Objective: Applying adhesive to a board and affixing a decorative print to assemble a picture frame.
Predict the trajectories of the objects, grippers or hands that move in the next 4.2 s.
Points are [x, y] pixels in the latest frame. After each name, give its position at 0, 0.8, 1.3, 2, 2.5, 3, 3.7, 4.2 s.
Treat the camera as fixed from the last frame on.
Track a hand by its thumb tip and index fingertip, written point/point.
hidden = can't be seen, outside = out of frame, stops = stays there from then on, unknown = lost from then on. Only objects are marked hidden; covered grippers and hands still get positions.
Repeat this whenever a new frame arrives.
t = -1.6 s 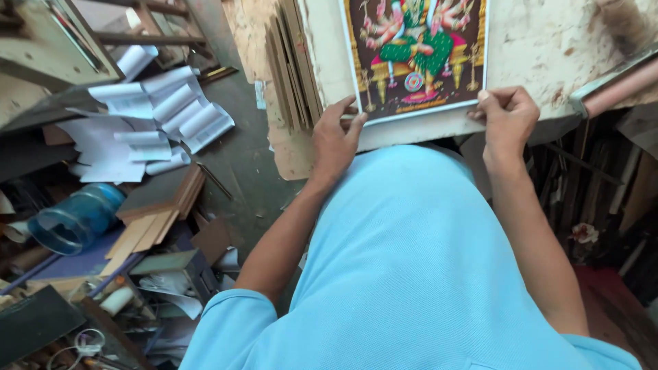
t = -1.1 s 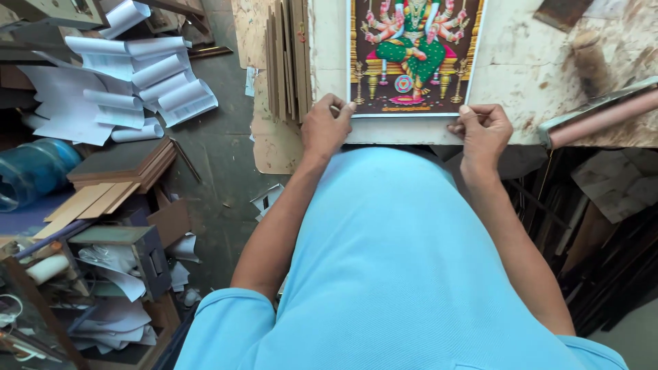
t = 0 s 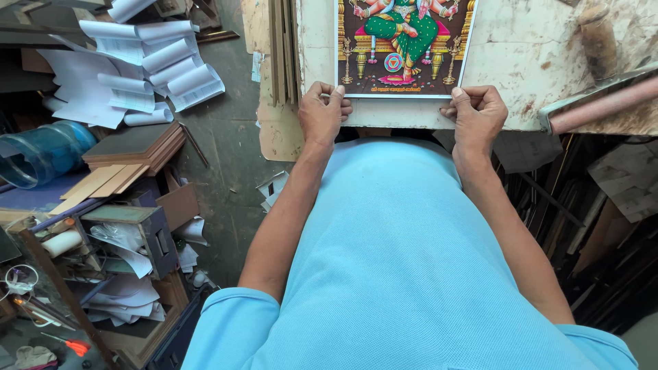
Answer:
colorful deity print: [405, 33] [408, 31] [408, 26] [410, 20] [411, 18] [412, 13] stops
left hand: [342, 86]/[339, 94] [343, 83]/[341, 92] [343, 84]/[340, 93] [344, 84]/[341, 93] [345, 84]/[342, 92] [346, 84]/[338, 94] [341, 84]/[331, 88] [355, 57]/[345, 64]
right hand: [457, 88]/[461, 92] [458, 88]/[462, 92] [460, 88]/[463, 92] [461, 88]/[463, 91] [462, 87]/[464, 90] [465, 87]/[467, 91] stops

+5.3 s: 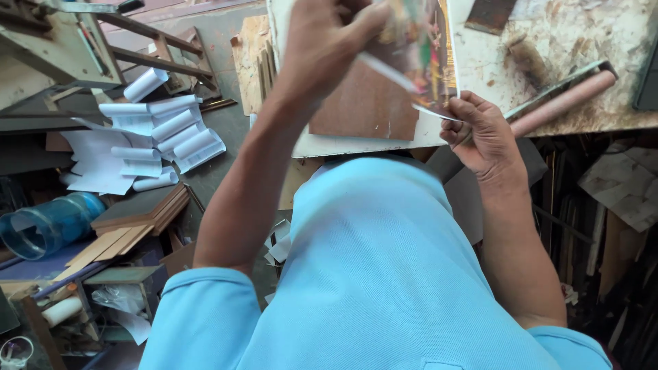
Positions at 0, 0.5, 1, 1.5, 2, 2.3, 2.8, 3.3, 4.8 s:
colorful deity print: [416, 53] [383, 64] [365, 78] [370, 47] [366, 75] stops
left hand: [383, 9]/[379, 20] [323, 104]/[315, 106] [323, 102]/[317, 105] [316, 70]/[310, 74] [323, 83]/[316, 85] [322, 84]/[315, 82] [320, 84]/[315, 82] [318, 87]/[312, 80] [325, 93]/[319, 94]
right hand: [463, 95]/[456, 96] [424, 119]/[426, 115] [429, 102]/[434, 100] [433, 74]/[439, 67] [431, 89]/[437, 87] [430, 87]/[436, 87] [429, 82]/[437, 86] [428, 84]/[436, 86] [428, 91]/[439, 93]

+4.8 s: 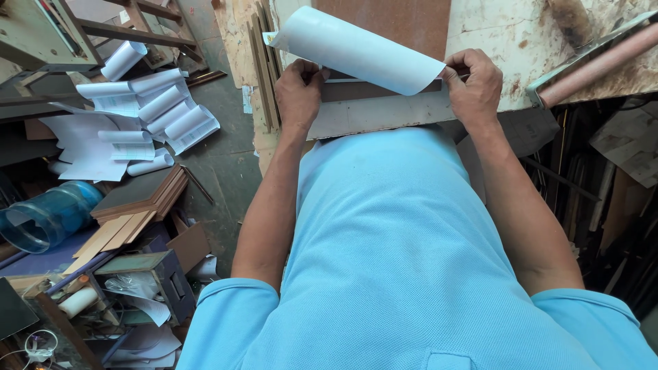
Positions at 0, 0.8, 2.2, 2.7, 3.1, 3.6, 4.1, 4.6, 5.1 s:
colorful deity print: [365, 53] [362, 55] [362, 57] [365, 49] [378, 46] outside outside outside [390, 1]
hand roller with wooden handle: [588, 53] [588, 53] [588, 53] [588, 53] [588, 53] [588, 53] [588, 53] [588, 53] [569, 56]
left hand: [323, 72]/[317, 73] [324, 74]/[318, 74] [323, 76]/[316, 74] [321, 72]/[312, 71] [316, 50]/[308, 47] outside outside outside outside
right hand: [436, 67]/[447, 68] [434, 65]/[446, 67] [434, 66]/[443, 67] [441, 58]/[448, 61] [452, 27]/[456, 26] outside outside outside [542, 40]/[574, 7]

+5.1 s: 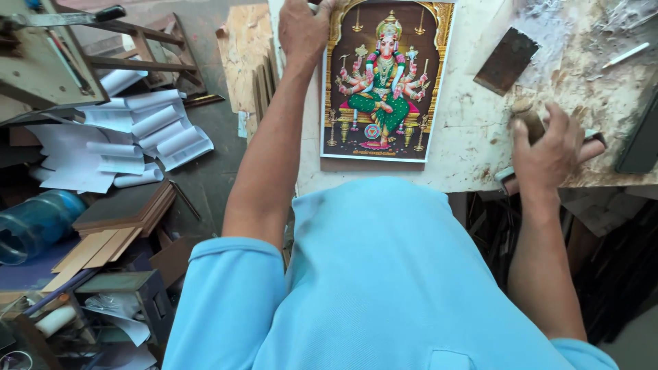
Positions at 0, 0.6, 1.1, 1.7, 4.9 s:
colorful deity print: [382, 80] [381, 72] [385, 102] [371, 144] [366, 62]
left hand: outside/[311, 2] outside [337, 52]/[327, 51] [357, 116]/[384, 95] unknown
right hand: [519, 128]/[547, 106] [523, 139]/[550, 120] [431, 76]/[443, 62] [391, 117]/[397, 117] [408, 138]/[412, 141]

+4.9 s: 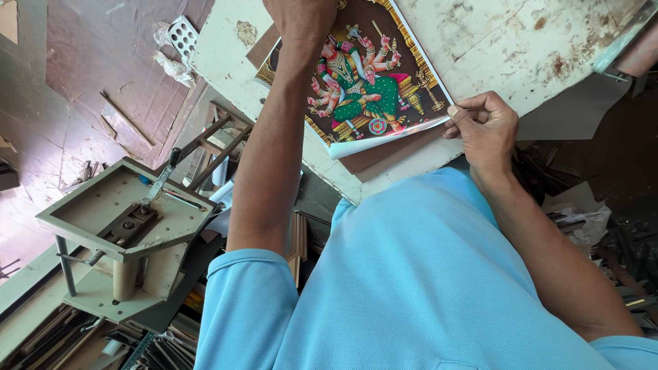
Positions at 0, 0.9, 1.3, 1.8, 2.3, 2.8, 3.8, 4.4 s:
colorful deity print: [352, 74] [349, 73] [349, 73] [347, 74] [354, 68] [357, 65] [379, 68] [381, 31]
right hand: [451, 107]/[457, 107] [450, 106]/[456, 107] [451, 105]/[457, 106] [451, 106]/[457, 107] [454, 100]/[461, 101] [460, 101]/[465, 98] [483, 79]/[493, 75] outside

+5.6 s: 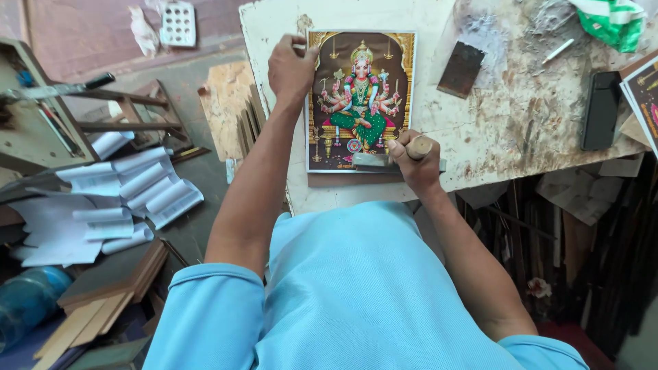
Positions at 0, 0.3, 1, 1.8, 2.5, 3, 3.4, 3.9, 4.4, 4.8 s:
colorful deity print: [360, 100] [363, 92] [361, 88] [360, 94] [362, 83] [364, 84] [365, 90] [368, 72] [364, 66] [370, 94]
brown backing board: [355, 180] [355, 180] [355, 180] [355, 180] [355, 180] [355, 180] [355, 180] [361, 159] [363, 168] [350, 170]
hand roller with wooden handle: [403, 158] [401, 140] [398, 133] [402, 129] [421, 45] [409, 123] [407, 167] [401, 126] outside [384, 173]
left hand: [315, 47]/[303, 44] [312, 32]/[304, 34] [317, 28]/[307, 28] [315, 30]/[307, 29] [318, 34]/[311, 32] [312, 99]/[296, 73] [313, 130]/[296, 105] [327, 156]/[305, 122] [340, 160]/[310, 122] [328, 172]/[302, 139]
right hand: [391, 142]/[398, 153] [397, 123]/[400, 138] [398, 115]/[403, 131] [401, 110]/[407, 125] [422, 24]/[426, 33] [409, 105]/[415, 110] [402, 145]/[407, 159] [389, 99]/[397, 109] outside [375, 148]/[381, 157]

